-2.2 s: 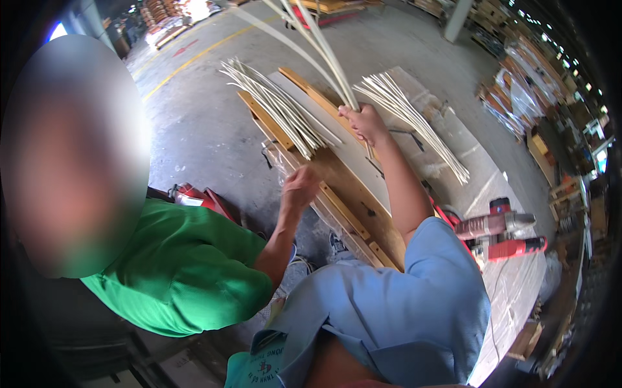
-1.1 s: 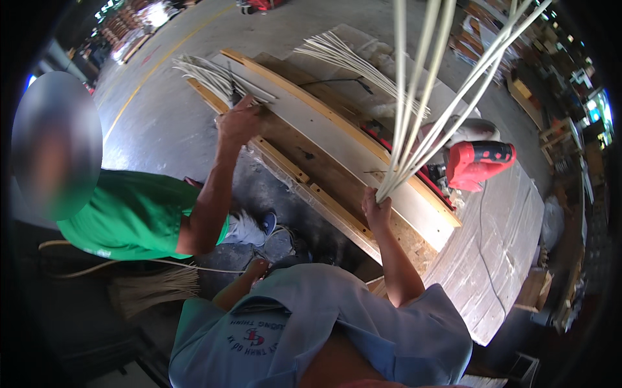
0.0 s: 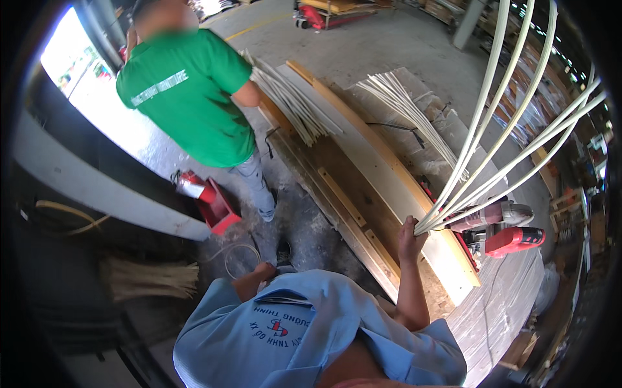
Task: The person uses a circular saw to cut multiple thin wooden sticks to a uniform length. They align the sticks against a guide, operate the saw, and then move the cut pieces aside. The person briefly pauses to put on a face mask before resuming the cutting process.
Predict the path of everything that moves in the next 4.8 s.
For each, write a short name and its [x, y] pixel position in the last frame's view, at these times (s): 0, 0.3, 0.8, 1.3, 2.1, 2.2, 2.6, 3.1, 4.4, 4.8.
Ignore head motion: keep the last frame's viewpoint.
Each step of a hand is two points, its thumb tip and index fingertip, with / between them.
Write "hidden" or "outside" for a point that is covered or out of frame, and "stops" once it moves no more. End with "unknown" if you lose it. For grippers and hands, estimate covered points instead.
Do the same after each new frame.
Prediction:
bunch of thin pale sticks: [465, 179] [451, 180] [415, 154] [414, 142] [466, 157] [464, 163] [460, 161] [410, 138] [374, 169] [383, 170]
left hand: [278, 272]/[273, 273] [276, 229]/[274, 232] [389, 197]/[414, 168] [413, 180]/[416, 186] [436, 184]/[433, 193] [435, 187]/[434, 195] [436, 183]/[435, 190] [414, 163]/[412, 175] [365, 171]/[372, 166] [376, 174]/[379, 167]
right hand: [409, 214]/[407, 232] [390, 198]/[384, 212] [370, 190]/[372, 191] [369, 195]/[369, 199] [369, 194]/[367, 198] [369, 195]/[368, 197] [373, 193]/[371, 196] [372, 189]/[372, 191] [396, 206]/[406, 208] [402, 209]/[419, 204]

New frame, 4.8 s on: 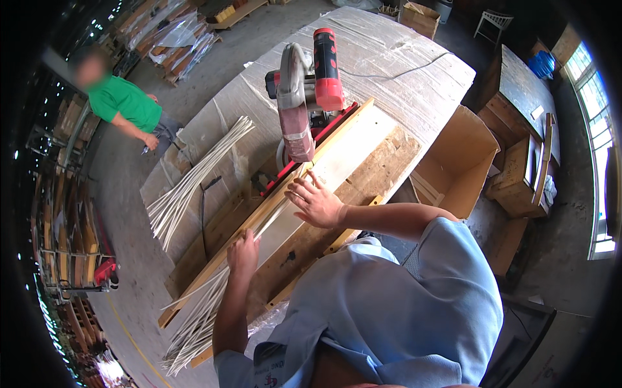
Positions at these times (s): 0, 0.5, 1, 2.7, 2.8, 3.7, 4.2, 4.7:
bunch of thin pale sticks: [253, 238] [256, 233] [254, 230] [244, 245] [243, 244] stops
left hand: [258, 240]/[250, 237] [257, 240]/[252, 225] [250, 237]/[251, 219] [297, 203]/[298, 189] stops
right hand: [293, 214]/[285, 193] [302, 226]/[291, 197] [303, 226]/[289, 196] [314, 220]/[300, 192] [315, 219]/[301, 189] [314, 213]/[307, 181] stops

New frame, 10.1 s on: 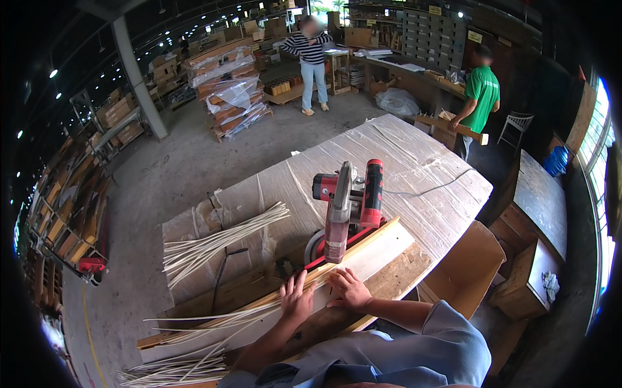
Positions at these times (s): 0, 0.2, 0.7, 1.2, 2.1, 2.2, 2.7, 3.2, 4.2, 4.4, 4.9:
bunch of thin pale sticks: [253, 310] [253, 310] [253, 310] [251, 313] [258, 311] [259, 310] [255, 313] [274, 305] [270, 308] [261, 308] [251, 314]
right hand: [327, 306]/[326, 278] [327, 306]/[326, 278] [326, 305]/[326, 278] [327, 305]/[328, 276] [326, 306]/[326, 276] [326, 306]/[325, 277] [326, 307]/[326, 276] [337, 290]/[346, 266] [331, 290]/[327, 274] [328, 292]/[325, 274] [331, 287]/[328, 271]

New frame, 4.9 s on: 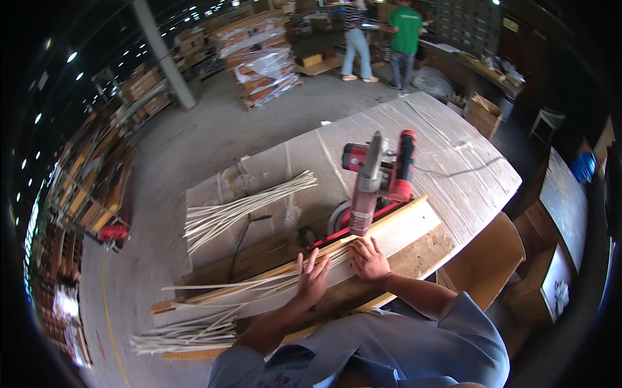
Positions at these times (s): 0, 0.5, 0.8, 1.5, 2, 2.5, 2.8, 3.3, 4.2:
bunch of thin pale sticks: [267, 282] [263, 287] [267, 286] [292, 277] [293, 275] [292, 276] [290, 278] [286, 279] [278, 281]
left hand: [327, 271]/[331, 259] [334, 270]/[336, 258] [329, 266]/[330, 257] [324, 273]/[330, 262] [324, 274]/[330, 262] [324, 274]/[330, 262] [324, 274]/[331, 262] [326, 274]/[331, 261] [340, 254]/[338, 248]
right hand: [352, 262]/[350, 245] [358, 255]/[354, 238] [353, 257]/[352, 246] [352, 264]/[357, 245] [354, 268]/[357, 246] [351, 267]/[355, 245] [363, 257]/[363, 239] [348, 271]/[351, 250] [342, 276]/[350, 249]

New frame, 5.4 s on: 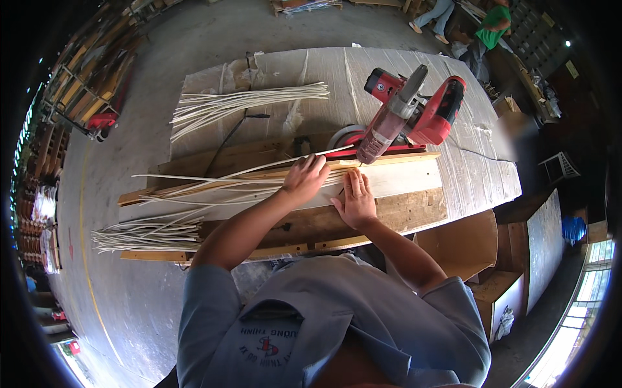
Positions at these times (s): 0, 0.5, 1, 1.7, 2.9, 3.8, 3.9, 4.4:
bunch of thin pale sticks: [255, 184] [275, 185] [259, 189] [265, 184] [281, 184] [275, 188] stops
single thin pale stick: [248, 171] [225, 157] [131, 175] hidden hidden hidden hidden hidden
left hand: [327, 174]/[322, 168] [294, 125]/[296, 119] [178, 173]/[178, 169] [246, 198]/[247, 190] [328, 188]/[340, 180] stops
right hand: [333, 199]/[348, 173] [334, 199]/[350, 172] [341, 198]/[352, 171] [338, 202]/[352, 175] [356, 191]/[370, 182] [346, 190]/[365, 183] stops

